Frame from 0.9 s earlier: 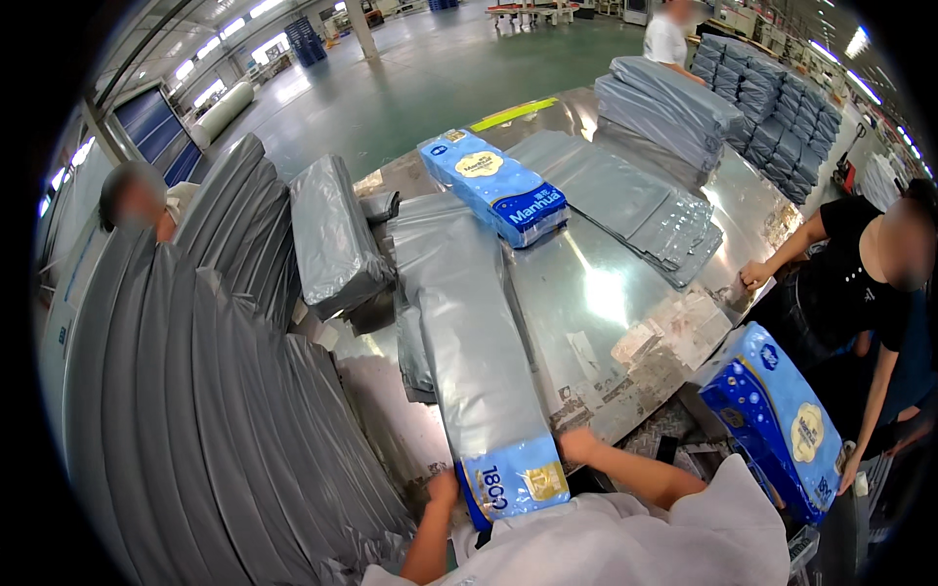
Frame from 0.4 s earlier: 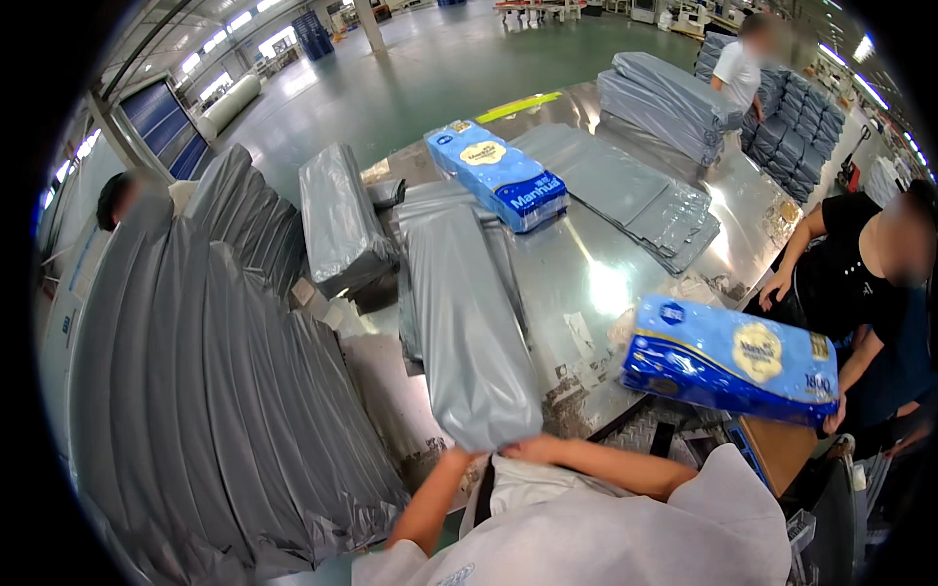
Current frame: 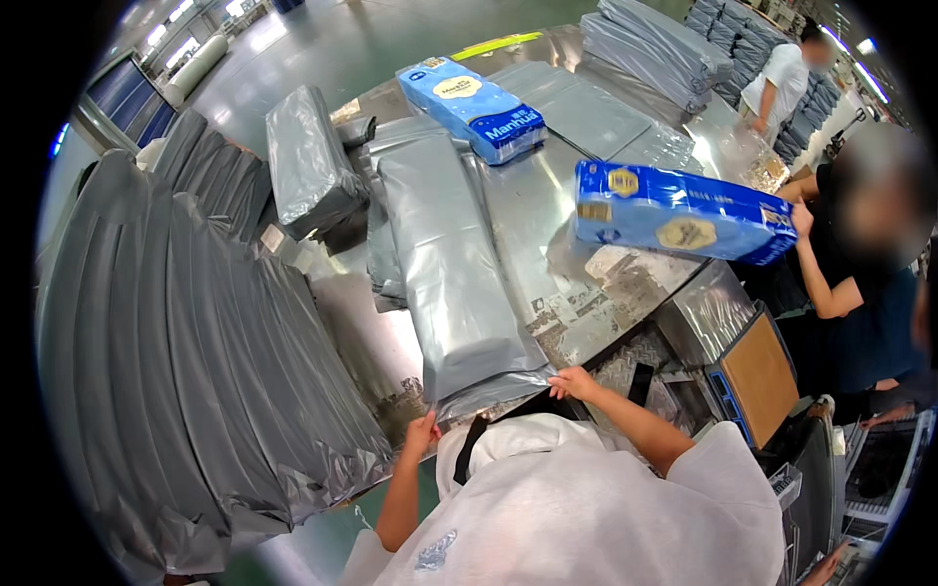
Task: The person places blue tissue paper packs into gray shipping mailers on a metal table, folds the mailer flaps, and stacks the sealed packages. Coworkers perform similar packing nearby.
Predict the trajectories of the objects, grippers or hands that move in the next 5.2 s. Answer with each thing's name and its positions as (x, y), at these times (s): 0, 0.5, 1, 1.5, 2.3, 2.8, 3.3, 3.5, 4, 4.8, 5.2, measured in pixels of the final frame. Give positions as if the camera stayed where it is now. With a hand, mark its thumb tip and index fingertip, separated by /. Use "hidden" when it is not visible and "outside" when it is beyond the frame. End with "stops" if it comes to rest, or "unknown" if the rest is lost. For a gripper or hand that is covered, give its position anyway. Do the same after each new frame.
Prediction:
gray shipping mailer: (451, 267) (452, 269) (451, 272) (457, 268) (464, 265) (458, 266) (451, 264) (450, 262) (449, 245) (441, 227) (345, 161)
left hand: (433, 415)/(439, 430) (541, 384)/(538, 378) (461, 438)/(461, 438) (364, 507)/(356, 506) (421, 477)/(419, 465) (441, 416)/(440, 413) (445, 413)/(443, 414) (443, 413)/(444, 412) (413, 357)/(407, 353) (428, 313)/(429, 312) (312, 263)/(312, 255)
right hand: (548, 381)/(552, 391) (545, 385)/(538, 389) (559, 373)/(553, 379) (563, 370)/(558, 378) (569, 371)/(563, 377) (568, 380)/(570, 365) (559, 366)/(532, 365) (555, 363)/(539, 362) (539, 315)/(548, 323) (503, 284)/(504, 279) (410, 210)/(419, 196)

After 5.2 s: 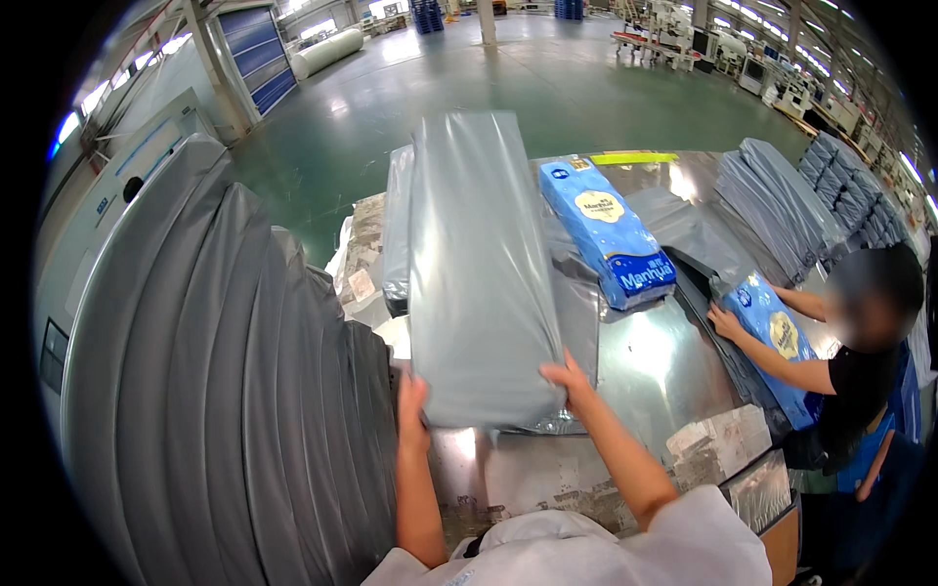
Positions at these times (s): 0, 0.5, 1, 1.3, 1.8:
gray shipping mailer: (479, 271) (417, 201) stops
blue tissue paper pack: (604, 230) (604, 230) (597, 234) (604, 234) (558, 399)
gray shipping mailer: hidden (533, 341) (533, 341) (533, 341) (506, 348)
left hand: (417, 384)/(414, 364) (460, 367)/(457, 353) (477, 421)/(473, 394) (486, 424)/(496, 401) (486, 405)/(491, 391)
right hand: (544, 371)/(548, 343) (506, 288)/(507, 279) (655, 301)/(665, 298) (654, 288)/(652, 285) (572, 537)/(572, 535)

